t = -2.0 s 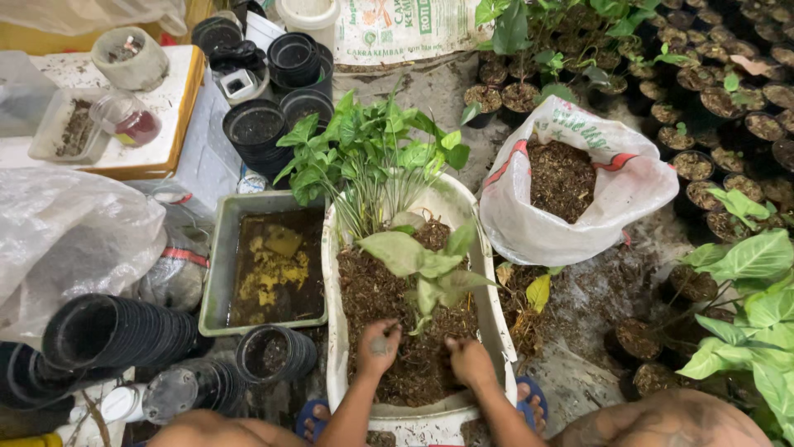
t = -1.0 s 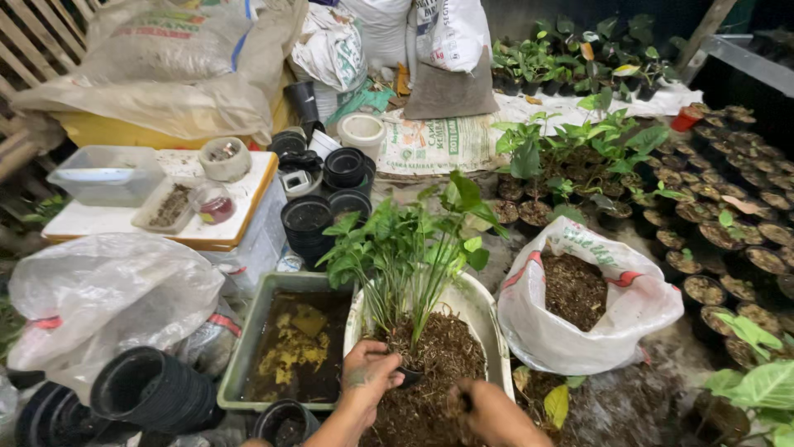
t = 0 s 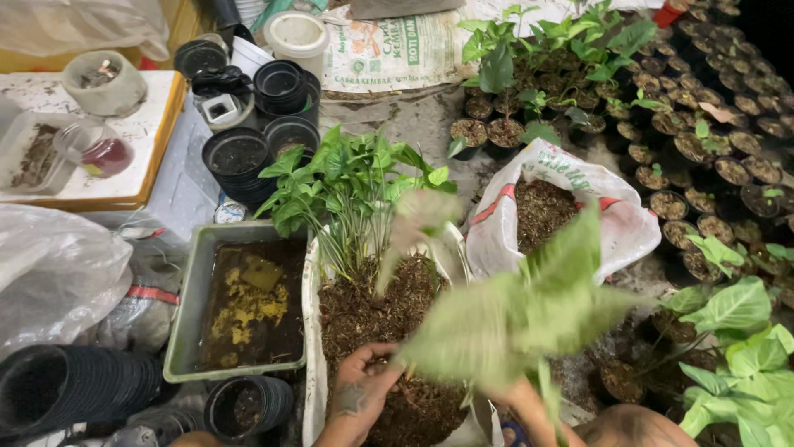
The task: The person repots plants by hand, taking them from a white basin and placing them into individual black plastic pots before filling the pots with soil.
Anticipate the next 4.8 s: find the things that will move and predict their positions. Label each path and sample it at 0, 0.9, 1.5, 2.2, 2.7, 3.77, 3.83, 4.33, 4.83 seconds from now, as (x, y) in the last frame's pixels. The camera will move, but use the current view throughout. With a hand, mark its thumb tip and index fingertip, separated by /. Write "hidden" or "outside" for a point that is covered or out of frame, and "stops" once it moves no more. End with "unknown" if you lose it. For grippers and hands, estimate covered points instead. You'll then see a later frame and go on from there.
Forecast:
small black pot with arrowhead plant: (426, 370) (406, 358) (399, 351) (400, 348) (380, 328) (419, 340) (428, 348) (418, 334) (382, 297)
left hand: (403, 362)/(400, 354) (401, 378)/(389, 349) (384, 377)/(368, 357) (372, 326)/(379, 322) (363, 331)/(358, 317) (431, 395)/(428, 350) (432, 400)/(429, 352) (423, 370)/(414, 332) (400, 324)/(369, 285)
right hand: (452, 350)/(453, 330) (430, 354)/(427, 339) (424, 356)/(419, 354) (430, 351)/(431, 336) (508, 338)/(508, 332) (455, 337)/(455, 322) (453, 339)/(452, 324) (450, 350)/(449, 331) unknown

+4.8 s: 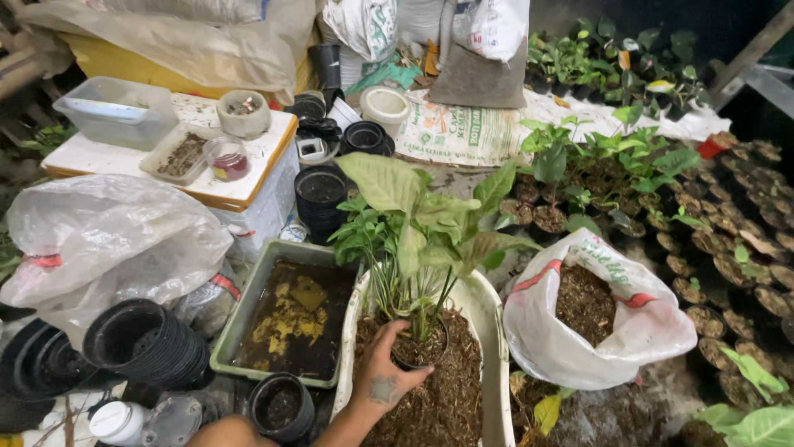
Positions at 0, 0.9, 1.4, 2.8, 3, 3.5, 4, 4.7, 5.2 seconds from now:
small black pot with arrowhead plant: (418, 340) (448, 368) (461, 399) (440, 359) (448, 374) (433, 406) (430, 423) (423, 420) (413, 388)
left hand: (431, 370)/(408, 325) (450, 407)/(431, 332) (453, 440)/(443, 342) (455, 396)/(414, 330) (460, 413)/(420, 344) (427, 393)/(410, 377) (421, 393)/(414, 390) (409, 388)/(408, 384) (391, 383)/(386, 368)

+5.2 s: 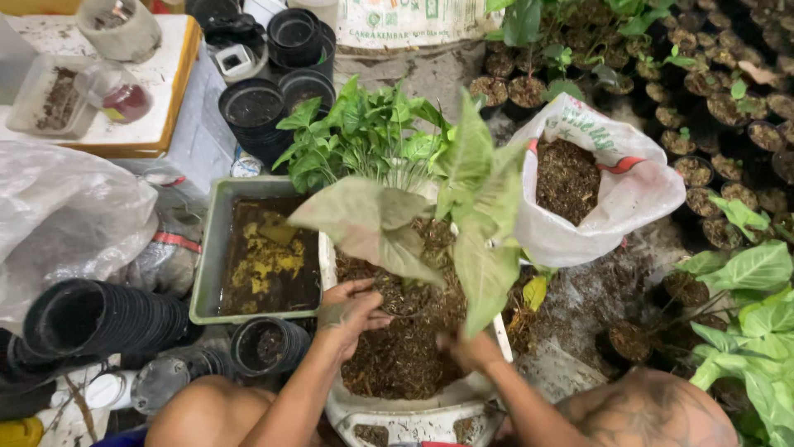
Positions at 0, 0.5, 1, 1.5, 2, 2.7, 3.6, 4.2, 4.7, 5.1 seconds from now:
small black pot with arrowhead plant: (403, 296) (386, 258) (402, 257) (446, 306) (428, 303) (412, 317) (416, 320) (410, 312) (411, 308) (415, 306)
left hand: (380, 296)/(373, 282) (371, 272)/(362, 267) (386, 265)/(374, 261) (414, 300)/(411, 292) (407, 302)/(398, 293) (403, 301)/(397, 282) (401, 305)/(395, 296) (393, 312)/(382, 291) (401, 296)/(395, 293) (404, 305)/(391, 286)
right hand: (437, 337)/(440, 333) (419, 358)/(442, 332) (460, 319)/(463, 297) (472, 301)/(471, 279) (458, 326)/(429, 298) (447, 303)/(444, 288) (440, 314)/(434, 296) (434, 299)/(437, 290) (436, 298)/(431, 291) (425, 304)/(424, 297)

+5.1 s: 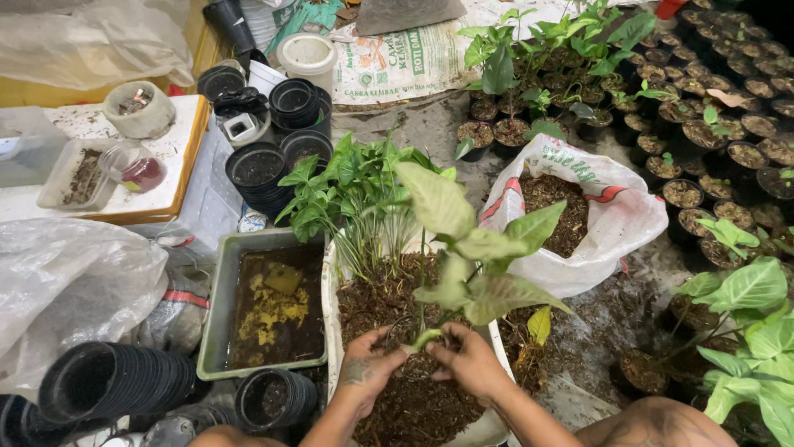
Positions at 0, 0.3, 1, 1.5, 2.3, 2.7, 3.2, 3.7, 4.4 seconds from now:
small black pot with arrowhead plant: (419, 348) (416, 353) (430, 364) (420, 353) (425, 330) (421, 316) (428, 320) (431, 331) (437, 342)
left hand: (408, 347)/(394, 329) (409, 347)/(408, 336) (413, 338)/(410, 343) (420, 356)/(399, 331) (438, 371)/(401, 299) (439, 349)/(415, 314) (438, 352)/(436, 337) (437, 368)/(413, 316) (427, 363)/(433, 358)
right hand: (429, 345)/(428, 338) (446, 336)/(448, 323) (460, 334)/(458, 322) (454, 334)/(447, 322) (466, 313)/(456, 300) (458, 326)/(450, 291) (457, 326)/(453, 312) (458, 318)/(459, 310) (458, 334)/(452, 319)

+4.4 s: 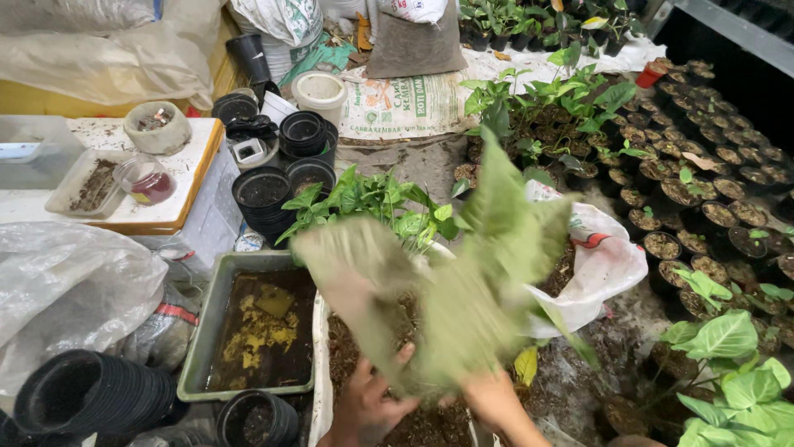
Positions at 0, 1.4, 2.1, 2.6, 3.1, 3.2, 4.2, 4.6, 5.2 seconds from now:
small black pot with arrowhead plant: (426, 375) (436, 409) (412, 376) (415, 358) (416, 355) (415, 353) (410, 356) (413, 368) (421, 385)
left hand: (414, 397)/(421, 391) outside/(423, 380) (411, 412)/(405, 359) (417, 404)/(409, 397) (414, 401)/(405, 357) (415, 400)/(402, 354) (409, 396)/(400, 367) (412, 401)/(409, 385) (409, 434)/(410, 398)
right hand: (446, 369)/(442, 352) (462, 354)/(453, 337) (429, 406)/(434, 346) (431, 393)/(431, 352) (430, 393)/(422, 358) (431, 391)/(423, 358) (438, 384)/(437, 361) (455, 392)/(444, 357) (449, 420)/(440, 365)

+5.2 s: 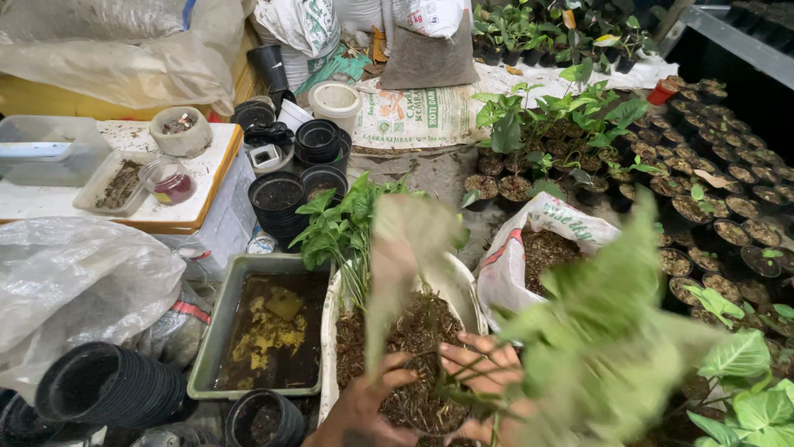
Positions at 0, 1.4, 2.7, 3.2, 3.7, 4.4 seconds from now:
small black pot with arrowhead plant: (428, 392) (427, 379) (424, 360) (409, 388) (380, 357) (426, 406)
left hand: (415, 441)/(417, 405) (424, 418)/(419, 381) (427, 404)/(393, 349) (370, 387)/(372, 361) (366, 367)/(361, 353) (414, 406)/(418, 398)
right hand: (455, 429)/(448, 373) (442, 426)/(457, 352) (459, 370)/(454, 364) (442, 390)/(447, 405) outside (465, 399)/(455, 382)

